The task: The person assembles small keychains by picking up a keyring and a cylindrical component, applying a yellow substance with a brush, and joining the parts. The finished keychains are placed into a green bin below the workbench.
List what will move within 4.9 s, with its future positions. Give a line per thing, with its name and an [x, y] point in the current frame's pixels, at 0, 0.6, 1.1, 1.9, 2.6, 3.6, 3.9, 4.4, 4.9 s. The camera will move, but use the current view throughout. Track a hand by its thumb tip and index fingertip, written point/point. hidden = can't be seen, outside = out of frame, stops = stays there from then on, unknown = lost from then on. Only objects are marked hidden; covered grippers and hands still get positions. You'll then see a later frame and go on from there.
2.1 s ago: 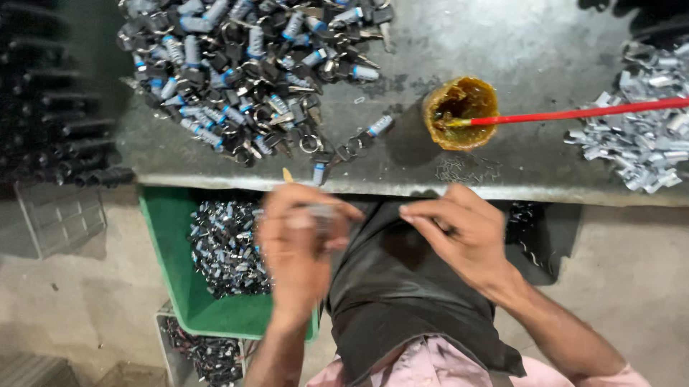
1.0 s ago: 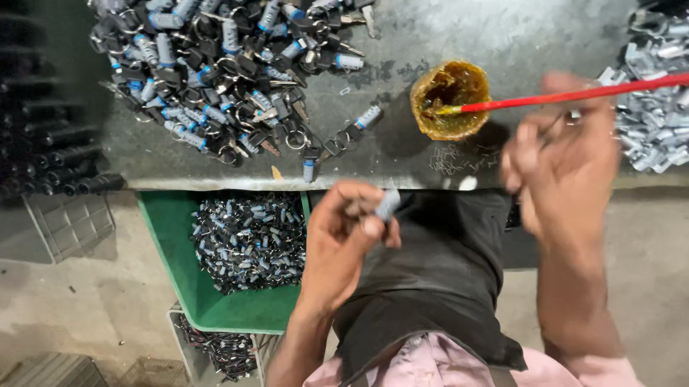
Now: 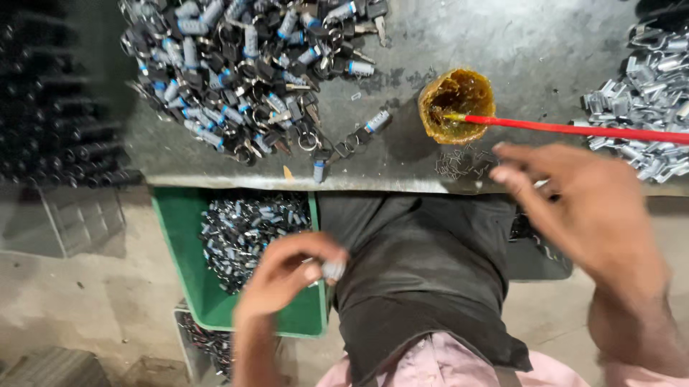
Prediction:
red-handled brush: [571, 129] [571, 129] [571, 129] [571, 129] [571, 129] [571, 129] [571, 129] [571, 129] [586, 152]
grey lock cylinder with keys: [376, 123] [376, 123] [359, 207] [371, 198] [384, 192] [387, 196] [396, 202] [411, 205] [409, 142]
left hand: [335, 269]/[346, 252] [384, 131]/[371, 120] [360, 215]/[375, 209] [407, 181]/[402, 162] [402, 189]/[396, 188] [386, 204]/[394, 184] [392, 211]/[399, 196] [397, 216]/[407, 197] [393, 157]/[406, 148]
right hand: [503, 180]/[501, 159] [431, 187]/[434, 160] [423, 198]/[406, 182] [422, 192]/[420, 172] [414, 206]/[413, 192] [407, 211]/[415, 202] [409, 211]/[418, 202] [479, 203]/[525, 150] [632, 163]/[631, 158]

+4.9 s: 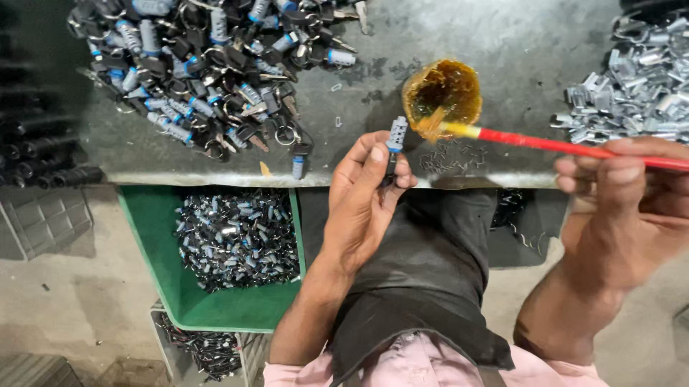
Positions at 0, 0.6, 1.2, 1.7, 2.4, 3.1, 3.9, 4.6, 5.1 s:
red-handled brush: [571, 148] [545, 141] [545, 141] [545, 141] [545, 141] [568, 148] [552, 114] stops
grey lock cylinder with keys: [396, 135] [319, 272] hidden hidden hidden hidden hidden hidden hidden
grey lock cylinder with keys: [298, 166] [298, 166] [266, 189] [362, 196] [388, 210] [403, 129] hidden hidden hidden
black-headed key: hidden hidden hidden hidden hidden hidden hidden [402, 213] [442, 212]
pile of lock cylinders with keys: [213, 59] [213, 59] [213, 59] [213, 59] [213, 59] [213, 59] [213, 59] [213, 59] outside
left hand: [379, 152]/[393, 142] [317, 264]/[316, 248] [276, 183]/[265, 179] [366, 200]/[385, 183] [380, 213]/[401, 198] [382, 146]/[398, 136] [308, 104]/[278, 86] [341, 174]/[344, 147] outside
right hand: [616, 160]/[614, 154] [438, 210]/[437, 179] [397, 195]/[401, 177] [413, 210]/[421, 200] [400, 218]/[417, 204] [607, 150]/[598, 148] [398, 196]/[393, 165] [413, 206]/[412, 208] [440, 213]/[440, 214]

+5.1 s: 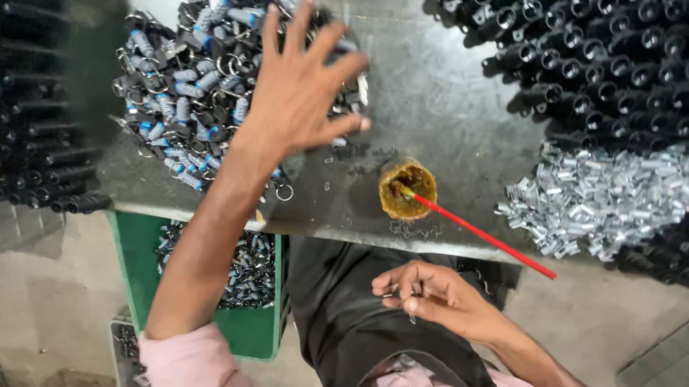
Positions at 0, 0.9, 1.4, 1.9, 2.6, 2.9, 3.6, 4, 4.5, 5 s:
black-headed key: [410, 301] [514, 308] hidden hidden hidden hidden hidden hidden hidden hidden
pile of lock cylinders with keys: [231, 91] [255, 127] [259, 145] [258, 135] [283, 160] [278, 158] [256, 169] [264, 155] stops
grey lock cylinder with keys: hidden hidden hidden hidden hidden hidden hidden [172, 80] [119, 164] [339, 274]
left hand: [366, 120]/[366, 53] [287, 31]/outside [357, 138]/[354, 105] [135, 138]/[71, 93] [180, 161]/[91, 108] [145, 155]/[92, 106] [247, 246]/[226, 219] [155, 87]/[166, 64] [60, 158]/[96, 157] [327, 295]/[338, 275]
right hand: [409, 302]/[409, 301] [520, 306]/[511, 302] outside [581, 118]/[595, 82] [130, 79]/[124, 67] [118, 93]/[121, 80] [242, 229]/[245, 203] outside [395, 315]/[396, 307] [351, 301]/[353, 297]

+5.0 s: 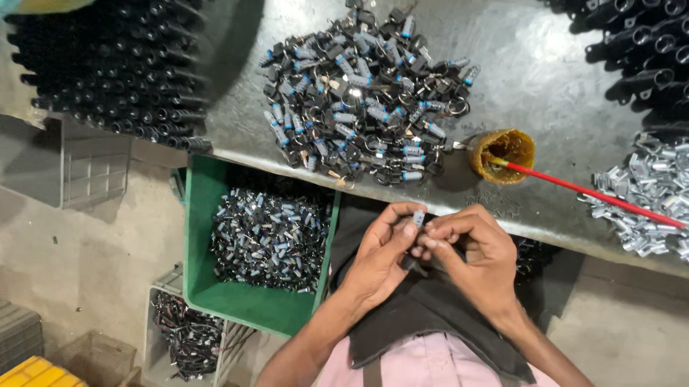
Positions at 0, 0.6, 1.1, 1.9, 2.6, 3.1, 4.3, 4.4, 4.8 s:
red-handled brush: [590, 193] [590, 193] [590, 193] [590, 193] [590, 193] [606, 209] [594, 172] stops
grey lock cylinder with keys: [418, 219] [249, 92] [242, 83] [260, 113] stops
grey lock cylinder with keys: hidden hidden hidden [424, 206] [446, 230] [467, 162] hidden hidden hidden
grey lock cylinder with keys: [411, 175] [411, 175] [411, 175] [411, 175] [411, 175] hidden [409, 186] stops
left hand: [411, 229]/[421, 214] [257, 96]/[241, 86] [264, 82]/[252, 74] [423, 216]/[418, 198] [443, 236]/[436, 221] [459, 177]/[457, 164] [399, 189]/[407, 175] stops
right hand: [431, 242]/[437, 235] [418, 257]/[423, 250] [423, 252]/[428, 248] [438, 228]/[450, 224] [458, 239]/[482, 208] [606, 196]/[602, 192] [426, 219]/[433, 213] [427, 221]/[433, 215] [440, 227]/[450, 223]

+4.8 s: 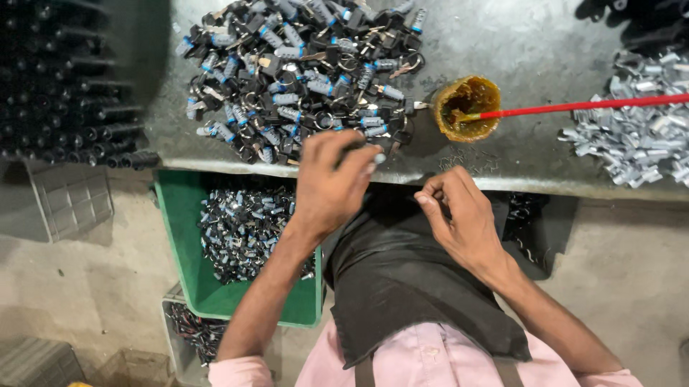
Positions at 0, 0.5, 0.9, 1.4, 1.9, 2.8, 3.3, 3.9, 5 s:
red-handled brush: [576, 106] [576, 106] [576, 106] [576, 106] [606, 152] [597, 93] stops
grey lock cylinder with keys: [375, 159] [377, 211] [402, 217] [420, 232] [416, 194] [361, 254] hidden hidden hidden
grey lock cylinder with keys: [375, 131] [375, 131] [375, 131] [375, 131] [375, 131] [375, 131] [382, 164] [391, 206] [408, 170]
left hand: [360, 171]/[367, 152] [370, 211]/[386, 203] [391, 224]/[403, 214] [405, 230]/[421, 222] [407, 200]/[407, 187] [347, 256]/[371, 222] [373, 164]/[371, 149] [389, 194]/[397, 211] [422, 168]/[407, 175]
right hand: [416, 198]/[426, 192] [406, 221]/[413, 214] [413, 227]/[421, 222] [431, 240]/[443, 223] [555, 120]/[563, 107] [506, 170]/[512, 149] [430, 188]/[439, 154] [436, 206]/[444, 198] [429, 186]/[435, 180]

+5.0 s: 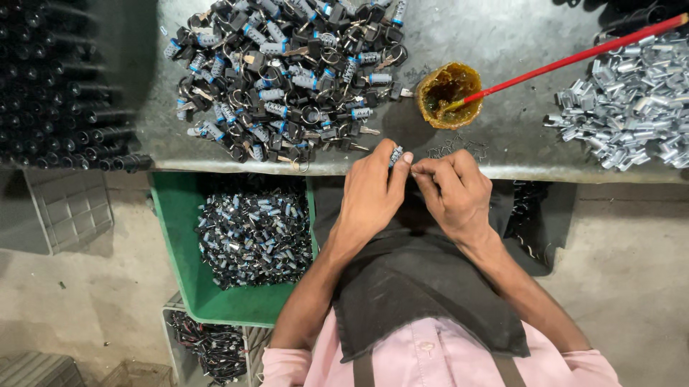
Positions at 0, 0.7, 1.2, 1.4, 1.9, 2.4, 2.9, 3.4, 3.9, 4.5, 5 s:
red-handled brush: [565, 61] [565, 61] [565, 61] [561, 72] [561, 134] [554, 90] [554, 90] [554, 90] [554, 90] [551, 92] [566, 139]
grey lock cylinder with keys: [395, 157] [406, 177] [414, 186] [410, 161] [414, 134] hidden hidden hidden hidden hidden hidden
grey lock cylinder with keys: [361, 113] [361, 113] [361, 113] [361, 113] [361, 113] [361, 113] [361, 113] [341, 121] [400, 184] [409, 147] [409, 137]
left hand: [408, 154]/[393, 161] [399, 188]/[411, 169] [401, 196]/[419, 173] [397, 175]/[401, 163] [395, 143]/[409, 136] [298, 229]/[286, 230] [353, 122]/[354, 112] [349, 136]/[346, 114] [392, 195]/[402, 180] [396, 160]/[401, 150] [392, 146]/[409, 136]
right hand: [416, 172]/[421, 165] [416, 190]/[424, 183] [450, 188]/[480, 145] [520, 97]/[536, 76] [554, 130]/[546, 137] [411, 191]/[408, 158] [407, 185]/[406, 174] [430, 190]/[436, 184] [410, 192]/[419, 184] [517, 101]/[525, 89] [547, 126]/[545, 126]

